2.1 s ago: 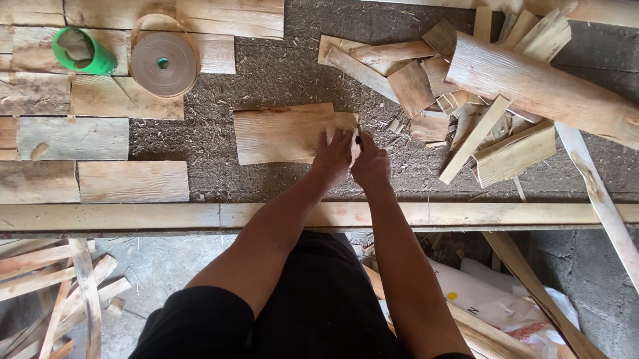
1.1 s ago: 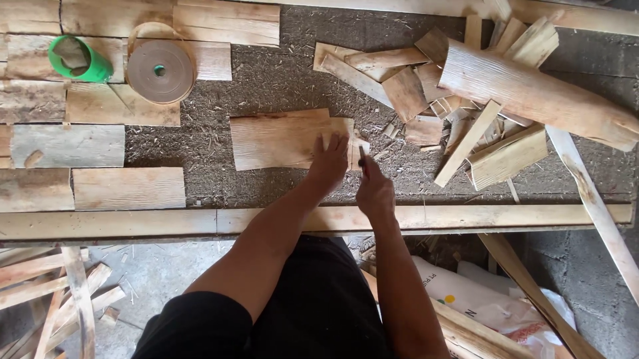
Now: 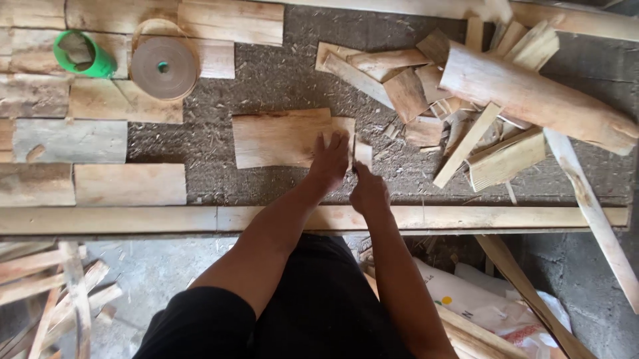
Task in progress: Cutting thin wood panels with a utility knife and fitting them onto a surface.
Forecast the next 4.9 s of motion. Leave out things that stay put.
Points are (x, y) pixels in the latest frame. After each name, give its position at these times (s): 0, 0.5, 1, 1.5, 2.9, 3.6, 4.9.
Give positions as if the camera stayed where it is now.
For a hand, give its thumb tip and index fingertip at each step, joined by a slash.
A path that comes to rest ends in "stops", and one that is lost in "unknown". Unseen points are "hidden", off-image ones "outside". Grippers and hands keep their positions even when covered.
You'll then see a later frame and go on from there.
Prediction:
red utility knife: (354, 167) (378, 164) (351, 152) (366, 151) (304, 172) (295, 166) (285, 168)
wood panel with dark reddish edge: (282, 139) (282, 141) (282, 148) (292, 146) (246, 184) (242, 182) (228, 188)
pale pinkish wood panel: (342, 126) (343, 131) (341, 147) (342, 160) (384, 130) stops
left hand: (337, 171)/(342, 153) (336, 169)/(345, 150) (243, 164)/(223, 152) (244, 167)/(242, 162) (195, 204)/(194, 196) (155, 227)/(158, 220) (188, 212)/(157, 206)
right hand: (362, 185)/(357, 166) (373, 179)/(378, 171) (348, 162)/(353, 153) (353, 162)/(358, 160) (294, 184)/(295, 180) (286, 182)/(290, 176) (278, 184)/(283, 181)

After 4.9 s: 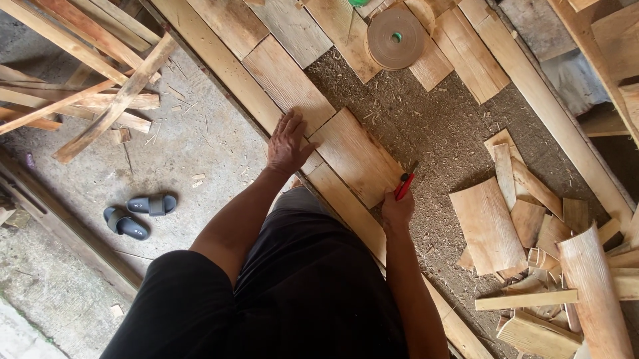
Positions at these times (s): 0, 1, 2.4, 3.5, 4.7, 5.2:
red utility knife: (405, 183) (415, 179) (408, 175) (510, 355) (490, 281) (434, 200)
wood panel with dark reddish edge: (357, 157) (358, 156) (358, 154) (443, 168) (439, 170) (457, 169)
yellowish wood panel: (539, 337) (539, 337) (539, 337) (539, 337) (502, 235) (433, 164)
left hand: (319, 145)/(304, 119) (328, 144)/(306, 114) (330, 143)/(325, 124) (400, 188)/(396, 176) (398, 201)/(415, 192) (421, 162)/(412, 158)
right hand: (387, 188)/(392, 190) (403, 182)/(403, 187) (397, 179)/(406, 177) (511, 351)/(507, 345) (474, 267)/(482, 269) (418, 196)/(425, 197)

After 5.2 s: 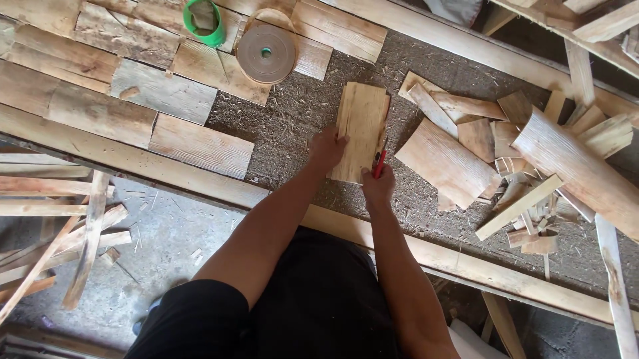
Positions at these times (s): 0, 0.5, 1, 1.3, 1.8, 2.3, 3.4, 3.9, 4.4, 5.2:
left hand: (348, 137)/(340, 136) (346, 140)/(334, 135) (345, 142)/(331, 135) (345, 141)/(330, 137) (344, 143)/(328, 139) (342, 145)/(330, 138) (342, 143)/(329, 140) (342, 144)/(330, 134) (342, 143)/(343, 110) (343, 142)/(343, 111)

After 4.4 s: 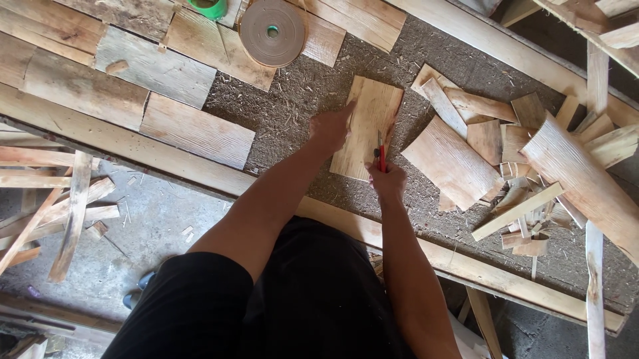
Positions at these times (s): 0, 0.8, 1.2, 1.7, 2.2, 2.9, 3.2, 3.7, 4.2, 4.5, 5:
left hand: (350, 135)/(353, 100) (350, 133)/(352, 100) (351, 134)/(353, 100) (350, 132)/(353, 99) (350, 114)/(350, 105) (357, 108)/(358, 100) (361, 105)/(369, 90) (364, 100)/(365, 94) (359, 103)/(360, 99) (358, 104)/(361, 98) (366, 106)/(372, 92)

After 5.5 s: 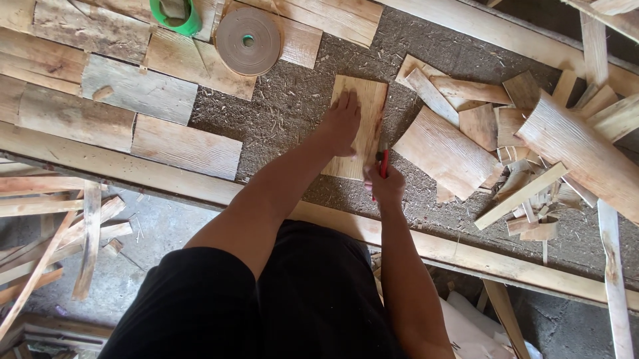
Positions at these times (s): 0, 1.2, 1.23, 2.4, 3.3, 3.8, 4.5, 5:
red utility knife: (383, 165) (375, 101) (375, 101) (371, 119) (368, 144) (365, 155) (362, 174) (358, 182)
wood panel with dark reddish edge: (379, 121) (381, 90) (381, 90) (380, 105) (377, 130) (376, 133) stops
right hand: (369, 168)/(369, 173) (373, 119)/(382, 96) (373, 119)/(382, 95) (375, 137)/(374, 116) (368, 166)/(370, 142) (365, 175)/(369, 153) (361, 196)/(367, 171) (359, 203)/(364, 179)

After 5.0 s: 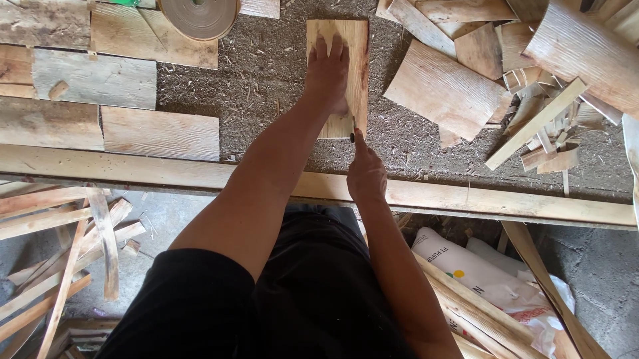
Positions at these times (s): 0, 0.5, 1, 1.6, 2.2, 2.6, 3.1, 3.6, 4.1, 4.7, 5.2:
red utility knife: (353, 135) (354, 142) (354, 149) (353, 152) (365, 126) (358, 43) (356, 41) (354, 38) (353, 65) (351, 103) (352, 127)
wood panel with dark reddish edge: (362, 80) (362, 80) (362, 81) (361, 79) (362, 75) (363, 27) (362, 26) (362, 25) (362, 44) (360, 73) (361, 77)
right hand: (358, 158)/(359, 131) (359, 164)/(359, 137) (357, 176)/(361, 145) (360, 179)/(361, 148) (371, 146)/(368, 122) (366, 67)/(367, 39) (361, 59)/(361, 34) (362, 65)/(359, 32) (362, 87)/(356, 60) (360, 127)/(356, 98) (357, 152)/(356, 121)

